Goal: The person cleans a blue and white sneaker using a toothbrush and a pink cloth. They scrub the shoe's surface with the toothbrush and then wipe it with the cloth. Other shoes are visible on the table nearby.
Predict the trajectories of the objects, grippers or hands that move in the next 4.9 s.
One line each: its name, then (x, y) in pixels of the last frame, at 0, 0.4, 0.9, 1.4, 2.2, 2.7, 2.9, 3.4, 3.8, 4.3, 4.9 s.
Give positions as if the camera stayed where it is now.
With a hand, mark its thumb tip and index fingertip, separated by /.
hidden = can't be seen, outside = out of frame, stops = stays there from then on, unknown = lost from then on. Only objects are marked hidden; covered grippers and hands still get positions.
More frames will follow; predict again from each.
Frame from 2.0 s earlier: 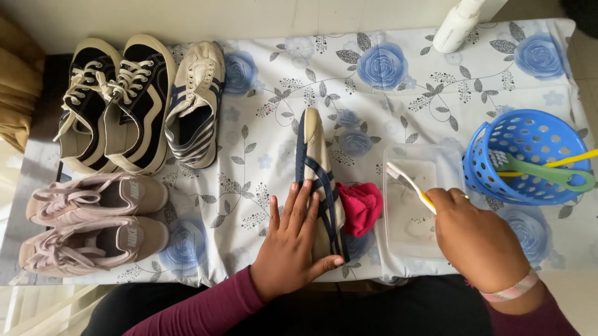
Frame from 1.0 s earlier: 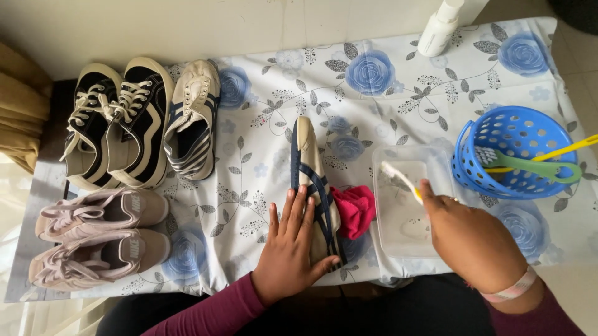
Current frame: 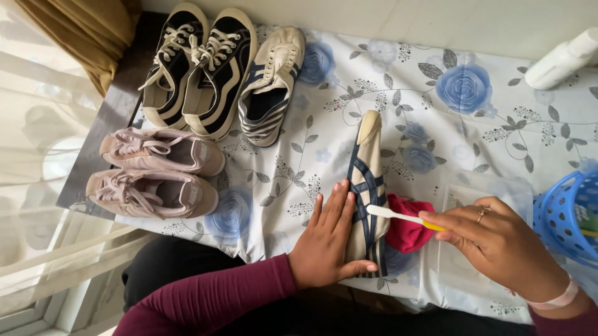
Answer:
white and yellow toothbrush: (427, 223) (421, 236) (418, 238) (421, 237) (418, 224) (423, 216) (421, 216) (423, 219) (418, 227) (420, 224) (426, 230)
right hand: (442, 239)/(423, 215) (446, 236)/(423, 227) (436, 239)/(426, 238) (438, 238)/(427, 237) (439, 230)/(423, 223) (443, 225)/(429, 216) (440, 227)/(427, 215) (443, 232)/(429, 217) (440, 239)/(424, 225) (445, 236)/(426, 223) (452, 245)/(432, 230)

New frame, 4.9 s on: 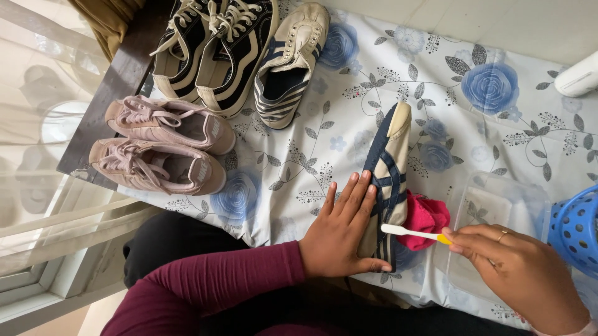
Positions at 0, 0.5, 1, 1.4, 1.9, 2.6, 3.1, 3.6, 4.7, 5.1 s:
white and yellow toothbrush: (442, 238) (436, 244) (434, 245) (441, 243) (441, 242) (436, 243) (436, 240) (440, 233) (437, 226) (444, 220)
left hand: (392, 272)/(374, 186) (392, 271)/(374, 187) (392, 272)/(373, 187) (392, 272)/(373, 186) (392, 271)/(373, 186) (390, 264)/(373, 186) (370, 250)/(374, 189) (379, 244)/(372, 187) (386, 248)/(372, 187) (388, 254)/(372, 188)
right hand: (468, 256)/(449, 238) (462, 259)/(443, 243) (461, 255)/(440, 245) (469, 257)/(447, 242) (468, 254)/(450, 242) (466, 252)/(440, 241) (461, 249)/(440, 238) (477, 250)/(447, 233) (468, 243)/(434, 217) (474, 238)/(442, 211)

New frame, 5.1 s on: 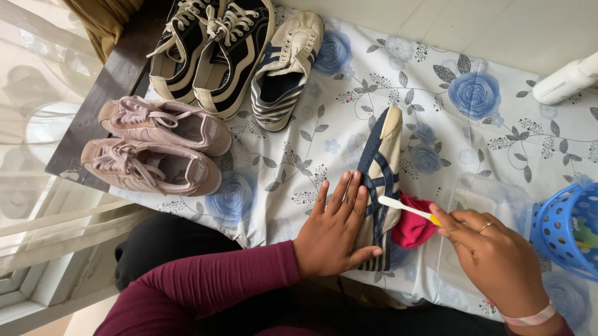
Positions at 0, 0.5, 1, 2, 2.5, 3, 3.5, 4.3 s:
white and yellow toothbrush: (435, 218) (435, 220) (431, 223) (438, 224) (436, 234) (437, 227) (436, 236) (429, 238)
right hand: (463, 235)/(432, 209) (456, 235)/(431, 214) (456, 237)/(428, 216) (473, 241)/(438, 218) (470, 248)/(435, 228) (454, 239)/(442, 226) (456, 248)/(439, 234) (451, 249)/(433, 237)

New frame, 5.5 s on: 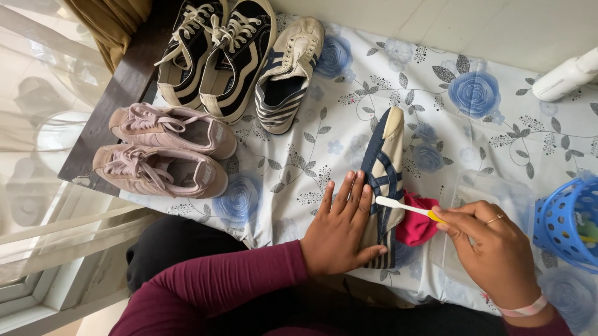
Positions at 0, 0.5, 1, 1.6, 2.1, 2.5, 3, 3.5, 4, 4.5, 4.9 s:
white and yellow toothbrush: (433, 215) (439, 188) (434, 208) (431, 202) (436, 198) (435, 195) (456, 192) (444, 191) (448, 188) (437, 185) (430, 197)
left hand: (388, 249)/(370, 186) (387, 252)/(371, 194) (386, 248)/(375, 203) (383, 245)/(380, 216) (382, 246)/(381, 216) (383, 247)/(382, 218) stops
right hand: (445, 226)/(434, 211) (461, 201)/(439, 181) (452, 219)/(441, 208) (446, 209)/(436, 200) (447, 209)/(442, 197) (448, 205)/(441, 194) (477, 198)/(461, 191) (468, 194)/(450, 193) (479, 190)/(452, 191) (461, 183)/(441, 187) (456, 200)/(433, 196)

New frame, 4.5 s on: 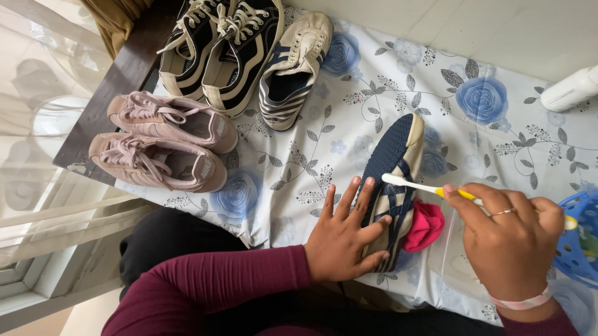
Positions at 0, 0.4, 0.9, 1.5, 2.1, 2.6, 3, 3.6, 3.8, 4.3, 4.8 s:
white and yellow toothbrush: (442, 191) (434, 203) (440, 205) (451, 211) (442, 214) (439, 218) (434, 222) (440, 222) (458, 213) (447, 214) (453, 212)
left hand: (388, 254)/(387, 222) (388, 253)/(387, 222) (388, 252)/(387, 221) (393, 258)/(376, 202) (394, 260)/(380, 205) (393, 261)/(377, 203) (393, 262)/(377, 204) (392, 258)/(377, 201) (389, 253)/(376, 200) (389, 253)/(379, 203) (390, 253)/(379, 204)
right hand: (467, 190)/(445, 194) (461, 207)/(436, 202) (468, 210)/(446, 209) (466, 222)/(453, 211) (475, 218)/(448, 217) (485, 229)/(444, 224) (478, 233)/(438, 226) (485, 238)/(444, 219) (492, 222)/(463, 208) (481, 221)/(453, 221) (490, 220)/(457, 215)

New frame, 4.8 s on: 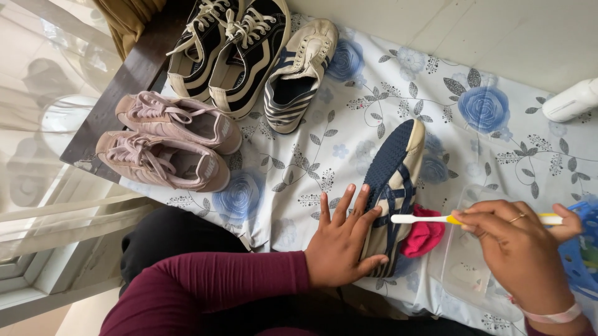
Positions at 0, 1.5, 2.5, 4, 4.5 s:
white and yellow toothbrush: (452, 219) (440, 203) (453, 206) (445, 216) (452, 208)
left hand: (389, 258)/(378, 209) (389, 261)/(374, 209) (387, 260)/(374, 206) (384, 253)/(375, 199) (380, 249)/(377, 199)
right hand: (489, 228)/(456, 222) (481, 223)/(445, 205) (489, 213)/(458, 202) (482, 224)/(448, 219) (483, 218)/(456, 214)

